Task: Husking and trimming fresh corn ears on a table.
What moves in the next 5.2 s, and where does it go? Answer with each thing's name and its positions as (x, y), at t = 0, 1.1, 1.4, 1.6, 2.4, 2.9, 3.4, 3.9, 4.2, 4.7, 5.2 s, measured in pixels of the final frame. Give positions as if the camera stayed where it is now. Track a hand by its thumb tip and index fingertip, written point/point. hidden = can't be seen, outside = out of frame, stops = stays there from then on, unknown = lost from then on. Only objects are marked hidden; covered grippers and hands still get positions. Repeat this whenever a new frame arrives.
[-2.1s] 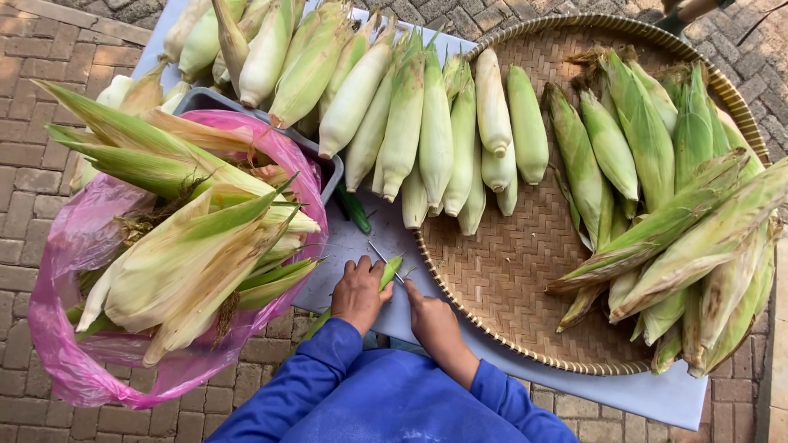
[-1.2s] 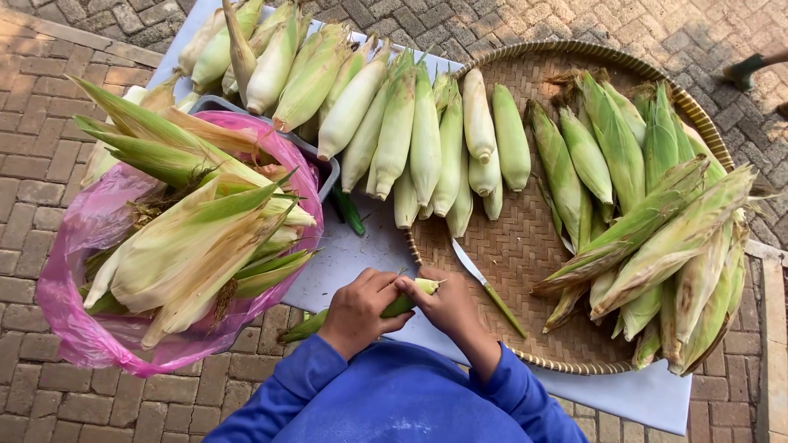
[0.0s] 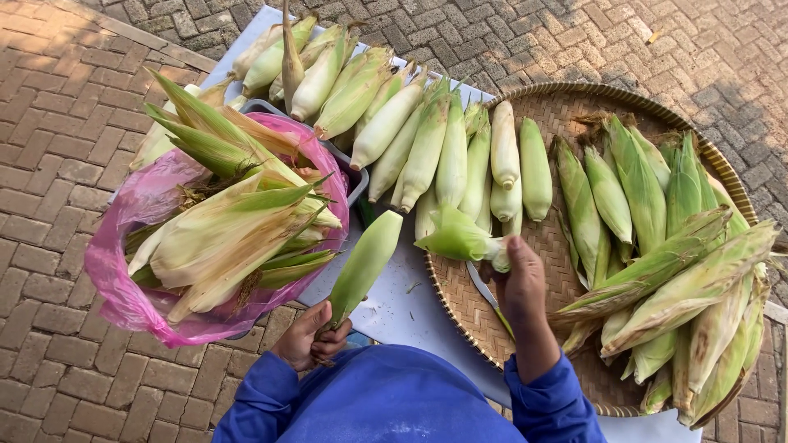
green corn ear: (362, 268) (401, 286) (395, 297) (375, 285) (372, 344) (344, 326) (344, 336) (364, 316) (367, 313) (367, 308) (366, 306)
green-handled knife: (495, 308) (495, 308) (495, 308) (495, 308) (495, 308) (494, 305) (488, 308) (418, 320) (415, 310) (415, 312) (408, 301)
green husk with stalk end: (461, 239) (369, 240) stops
long green husk leaf: hidden hidden (452, 238) (474, 207) (410, 287) stops
left hand: (324, 300)/(362, 299) (356, 307)/(399, 321) (344, 318)/(391, 326) (337, 315)/(372, 301) (367, 312)/(398, 297) (343, 292)/(364, 291) (361, 301)/(368, 290) (389, 306)/(378, 292) (390, 303)/(380, 290) (388, 297)/(381, 290) (389, 296)/(383, 289)
right hand: (513, 241)/(493, 256) (459, 243)/(447, 242) (498, 214)/(481, 216) (534, 193)/(516, 192) (432, 320)/(423, 309) (495, 326)/(506, 306) (495, 328)/(500, 317) (424, 342)/(425, 327) (423, 340)/(421, 319) (419, 331)/(417, 319) (411, 322)/(411, 310)

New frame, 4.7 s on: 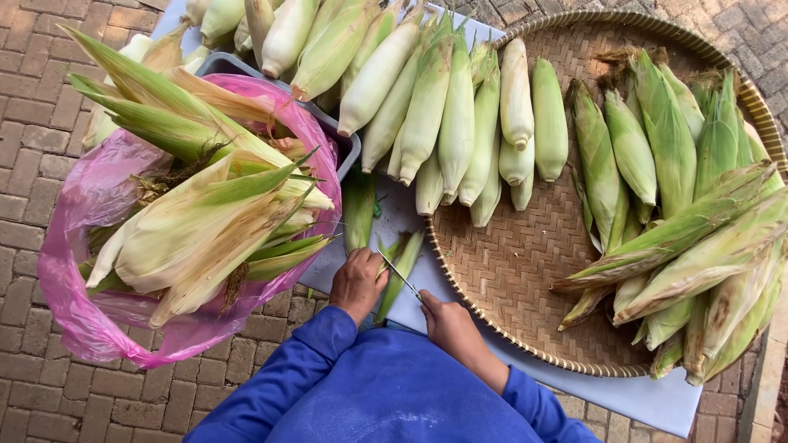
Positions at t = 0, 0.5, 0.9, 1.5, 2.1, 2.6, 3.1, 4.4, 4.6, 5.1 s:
green corn ear: (364, 285) (363, 283) (360, 289) (359, 299) (361, 309) (362, 307) (370, 315) (372, 303) (395, 291) (311, 332)
green-handled knife: (416, 294) (408, 282) (416, 294) (408, 303) (399, 285) (397, 275) (399, 295) (523, 281) (507, 271) (507, 271)
cut corn husk tip: hidden hidden hidden hidden hidden hidden hidden (397, 267) (416, 269) (401, 260)
left hand: (386, 272)/(378, 265) (387, 271)/(380, 264) (387, 283)/(376, 262) (371, 271)/(374, 266) (391, 298)/(391, 274) (380, 277)/(392, 263) (400, 304)/(390, 248) (405, 273)/(389, 218) (426, 288)/(400, 220) (354, 317)/(337, 259)
right hand: (420, 306)/(418, 293) (412, 297)/(411, 283) (436, 319)/(432, 303) (420, 306)/(410, 298) (412, 296)/(403, 281) (412, 292)/(394, 269) (417, 308)/(413, 278) (510, 278)/(522, 257) (423, 284)/(428, 246) (394, 283)/(408, 241)

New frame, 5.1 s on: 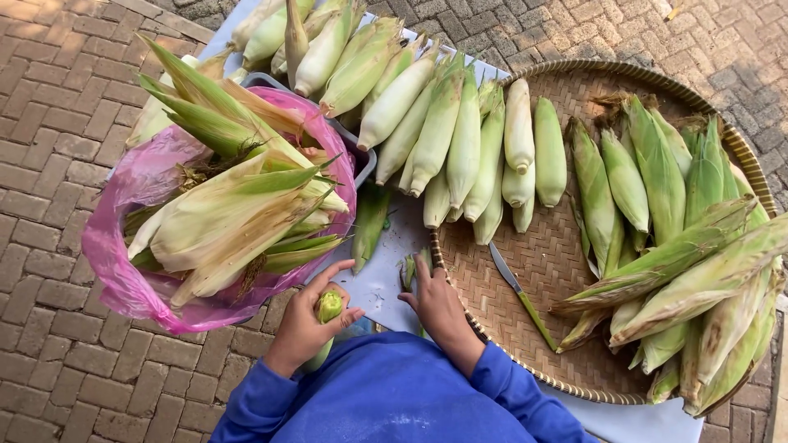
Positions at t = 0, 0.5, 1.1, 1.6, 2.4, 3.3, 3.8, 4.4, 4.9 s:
green corn ear: (324, 326) (136, 399) (69, 381) (80, 382) (102, 410) (140, 402) (58, 411) (459, 241) (458, 222)
pink plastic bag of husks: (219, 210) (219, 210) (200, 211) (200, 212) (201, 207) (221, 222) (216, 213) stops
green husk with stalk end: (369, 224) (369, 224) (369, 224) (369, 224) (369, 224) (199, 203) (184, 253) stops
long green husk leaf: (424, 277) (380, 255) hidden hidden hidden hidden hidden hidden hidden
cut corn husk tip: (409, 272) (382, 218) hidden hidden hidden hidden hidden hidden hidden
left hand: (365, 315)/(352, 261) (177, 360)/(136, 313) (86, 347)/(89, 239) (89, 350)/(105, 265) (55, 388)/(71, 347) (163, 355)/(131, 267) (32, 409)/(79, 395) (440, 214)/(442, 174) (448, 252)/(438, 188)
right hand: (402, 294)/(416, 254) (373, 238)/(386, 202) (208, 244)/(165, 230) (227, 228)/(188, 204) (394, 236)/(391, 213) (205, 245)/(191, 236) (234, 256)/(209, 233) (488, 270)/(451, 261) (498, 282)/(500, 247)

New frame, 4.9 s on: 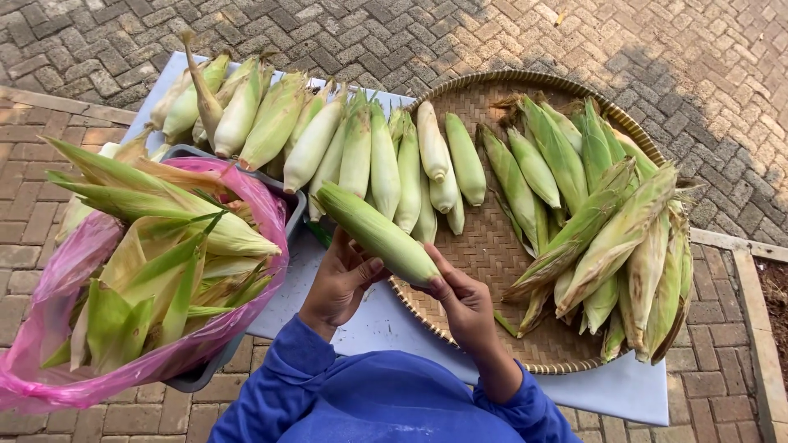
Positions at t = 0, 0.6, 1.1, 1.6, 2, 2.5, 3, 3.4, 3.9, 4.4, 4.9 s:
green corn ear: (379, 234) (344, 266) (326, 273) (290, 309) outside outside (314, 256) (462, 151) stops
large corn ear with browned husk: (621, 235) (621, 235) (621, 235) (621, 235) (621, 235) (621, 235) (621, 235) (621, 235) (621, 235) (636, 248) (418, 246)
pale green husk leaf: hidden (372, 252) (353, 258) (379, 168) (105, 327) (98, 352) (113, 368) stops
left hand: (380, 263)/(361, 208) (328, 273)/(326, 220) (298, 281)/(306, 219) (294, 330)/(287, 279) outside/(30, 425) outside (307, 303)/(290, 250) (355, 325)/(360, 287) (374, 313)/(382, 289) (388, 317)/(398, 294) (396, 259)/(424, 182)
right hand: (433, 280)/(431, 248) (414, 254)/(405, 241) (390, 258)/(385, 244) (421, 206)/(423, 190) (182, 310)/(143, 314) (148, 356)/(123, 356) (340, 304)/(350, 239) (458, 175)/(474, 147) (608, 280)/(640, 275) (611, 297)/(643, 293) (514, 325)/(477, 309)

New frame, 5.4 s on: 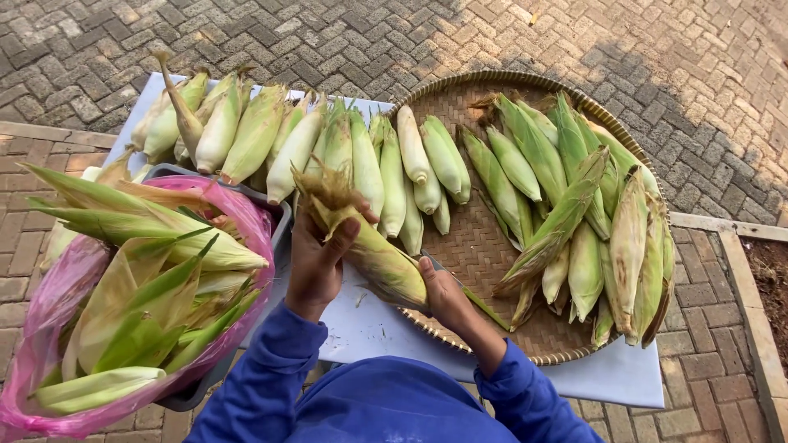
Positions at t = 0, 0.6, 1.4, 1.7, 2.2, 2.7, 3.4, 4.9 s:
large corn ear with browned husk: (367, 244) (379, 256) (371, 393) (368, 372) (382, 371) (360, 353) (359, 380) (358, 351)
left hand: (344, 212)/(339, 192) (309, 211)/(256, 175) (318, 374)/(332, 396) (323, 368)/(341, 382) (361, 389)/(346, 377) (342, 377)/(325, 353) (323, 421)/(335, 384) (336, 379)/(305, 361)
right hand: (427, 259)/(418, 290) (463, 255)/(461, 277) (421, 356)/(434, 383) (430, 317)/(416, 341) (407, 336)/(433, 342) (397, 317)/(432, 319) (408, 345)/(411, 364) (388, 315)/(421, 315)

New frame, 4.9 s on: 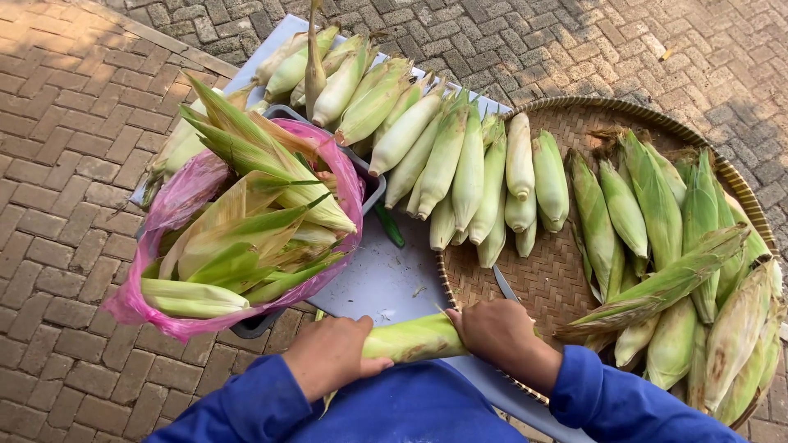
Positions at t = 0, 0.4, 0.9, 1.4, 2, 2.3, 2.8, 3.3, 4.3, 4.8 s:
large corn ear with browned husk: (406, 341) (423, 354) (430, 340) (436, 385) (456, 339) (465, 328) (448, 365) (461, 338) (439, 348) (416, 309)
left hand: (388, 363)/(361, 333) (379, 406)/(374, 346) (368, 369)/(390, 358) (377, 435)/(395, 378) (420, 378)/(414, 321) (437, 375)/(423, 331) (391, 421)/(374, 364) (417, 379)/(425, 328) (389, 404)/(408, 351) (297, 295)/(389, 285)
right hand: (448, 318)/(480, 329) (488, 331)/(514, 326) (473, 362)/(497, 270) (498, 394)/(546, 355) (503, 292)/(511, 318) (540, 257)/(533, 279) (522, 333)/(546, 342) (541, 279)/(531, 313) (521, 344)/(506, 313) (516, 313)/(513, 286)

